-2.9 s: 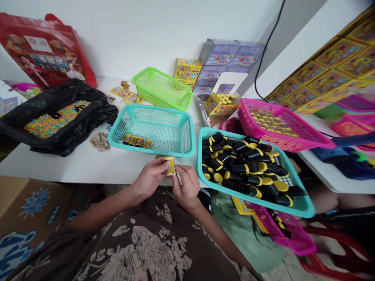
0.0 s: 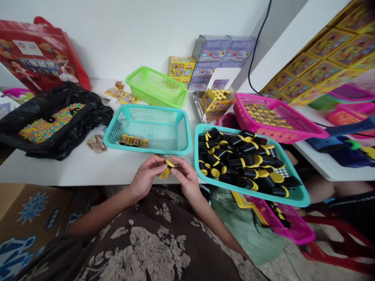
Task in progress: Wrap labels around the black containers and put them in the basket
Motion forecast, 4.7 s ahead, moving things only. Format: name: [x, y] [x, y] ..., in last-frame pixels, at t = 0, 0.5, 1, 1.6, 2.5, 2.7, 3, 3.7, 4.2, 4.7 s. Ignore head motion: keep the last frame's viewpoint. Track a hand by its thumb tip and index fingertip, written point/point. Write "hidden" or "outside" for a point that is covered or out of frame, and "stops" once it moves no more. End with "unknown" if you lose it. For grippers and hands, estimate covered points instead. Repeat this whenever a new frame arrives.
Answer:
black container with yellow lid: [167, 169] [168, 167] [166, 169] [167, 169] [170, 178] [168, 179] [169, 179] [175, 173] [173, 169] [173, 169]
yellow printed label: [165, 171] [165, 168] [162, 171] [163, 170] [161, 164] [161, 164] [164, 166] [162, 165] [163, 169] [163, 169]
left hand: [167, 165]/[165, 163] [166, 165]/[163, 164] [164, 167]/[160, 167] [162, 163]/[159, 165] [159, 165]/[156, 168] [161, 168]/[159, 171] [165, 171]/[162, 175] [162, 169]/[156, 173] stops
right hand: [172, 171]/[170, 161] [171, 170]/[172, 160] [168, 173]/[168, 165] [169, 172]/[172, 166] [171, 169]/[170, 172] [168, 169]/[166, 167] [168, 169]/[168, 170] [176, 165]/[176, 168] [179, 164]/[178, 164] [178, 164]/[178, 163]

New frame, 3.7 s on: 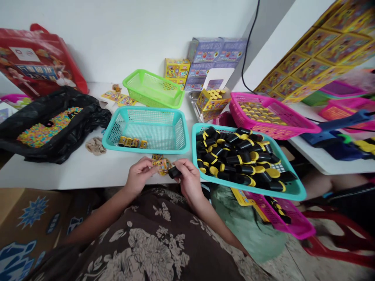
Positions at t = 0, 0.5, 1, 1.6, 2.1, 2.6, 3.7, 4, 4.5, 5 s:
black container with yellow lid: [174, 172] [172, 168] [171, 168] [168, 168] [166, 168] [163, 172] [161, 173] [159, 177] [157, 175] [163, 166]
yellow printed label: [161, 165] [162, 168] [162, 169] [161, 168] [160, 167] [159, 175] [160, 174] [158, 178] [155, 176] [161, 165]
left hand: [161, 168]/[155, 173] [159, 167]/[156, 173] [160, 167]/[156, 172] [159, 165]/[156, 170] [160, 165]/[156, 165] [163, 169]/[163, 169] [162, 168]/[162, 168] [161, 168]/[161, 171] [159, 165]/[161, 171] [158, 162]/[155, 166]
right hand: [174, 164]/[174, 167] [177, 163]/[177, 163] [177, 163]/[176, 162] [167, 169]/[166, 160] [164, 172]/[165, 156] [162, 175]/[158, 160] [160, 178]/[157, 161] [161, 177]/[156, 168] [158, 180]/[157, 168] [163, 175]/[163, 163]

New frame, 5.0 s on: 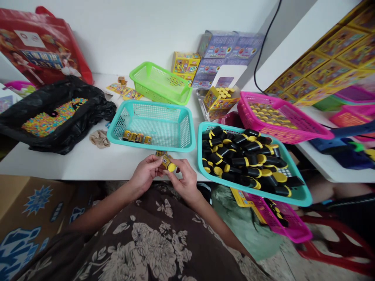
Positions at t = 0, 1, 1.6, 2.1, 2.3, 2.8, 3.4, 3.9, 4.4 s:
left hand: [163, 159]/[160, 162] [165, 157]/[169, 161] [166, 159]/[168, 163] [166, 157]/[169, 162] [168, 159]/[170, 164] [165, 156]/[167, 159] [167, 159]/[171, 162] stops

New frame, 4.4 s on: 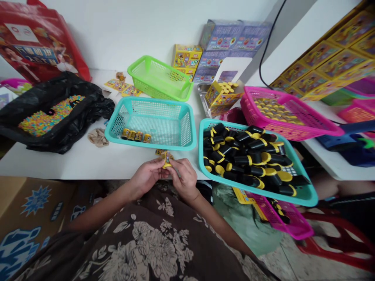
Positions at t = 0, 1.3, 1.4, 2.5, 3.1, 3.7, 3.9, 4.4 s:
black container with yellow lid: [166, 162] [167, 163] [168, 163] [158, 130] [153, 139] stops
yellow printed label: [166, 160] [167, 161] [168, 161] [158, 130] [153, 139] stops
left hand: [166, 161]/[169, 162] [167, 161]/[168, 164] [167, 161]/[169, 164] [160, 133]/[154, 134] [130, 118]/[129, 123] [103, 140]/[102, 142] [102, 140]/[98, 140] [164, 161]/[158, 161]
right hand: [170, 168]/[168, 161] [171, 169]/[166, 163] [171, 169]/[167, 163] [174, 164]/[172, 165] [177, 169]/[175, 167] [170, 173]/[168, 172] [182, 181]/[179, 179] [243, 175]/[244, 172]

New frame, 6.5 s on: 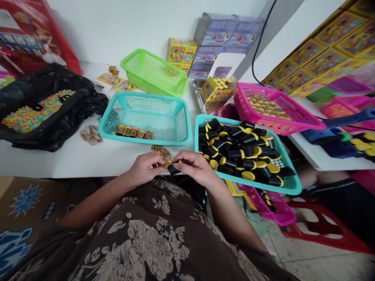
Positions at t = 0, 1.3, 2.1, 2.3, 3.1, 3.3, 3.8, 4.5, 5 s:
black container with yellow lid: [173, 169] [167, 162] [165, 161] [165, 163] [160, 163] [160, 163] [159, 161] [160, 162] [162, 157]
yellow printed label: [166, 164] [163, 153] [163, 153] [164, 154] [160, 156] [159, 159] [157, 163] [157, 165] [160, 155]
left hand: [167, 167]/[163, 168] [167, 172]/[162, 166] [165, 169]/[162, 161] [166, 169]/[162, 163] [162, 161]/[163, 162] [161, 161]/[162, 160] [160, 156]/[163, 158] [158, 157]/[160, 160] [159, 150]/[162, 152]
right hand: [174, 165]/[173, 167] [167, 155]/[170, 156] [168, 156]/[172, 159] [167, 157]/[172, 160] [161, 155]/[164, 158] [161, 153]/[160, 158] [162, 160]/[157, 156] [161, 164]/[157, 154] [161, 164]/[162, 151]

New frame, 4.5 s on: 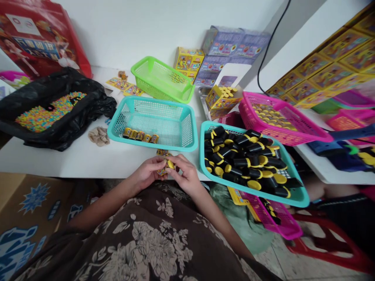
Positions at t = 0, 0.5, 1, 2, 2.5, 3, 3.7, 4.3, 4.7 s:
black container with yellow lid: [167, 167] [170, 162] [168, 161] [169, 162] [174, 157] [160, 140] stops
yellow printed label: [164, 169] [168, 160] [168, 158] [169, 160] [172, 157] [160, 140] stops
left hand: [166, 162]/[167, 165] [167, 154]/[169, 157] [166, 151]/[169, 155] [168, 156]/[171, 159] [162, 153]/[163, 160] [159, 155]/[156, 160] [170, 159]/[164, 160] [172, 159]/[165, 162] [167, 158]/[159, 161]
right hand: [168, 169]/[165, 159] [168, 169]/[169, 156] [173, 166]/[170, 158] [174, 167]/[170, 158] [176, 159]/[174, 151] [157, 140]/[158, 140] [179, 179]/[179, 179] [175, 162]/[174, 163] [177, 159]/[175, 156]

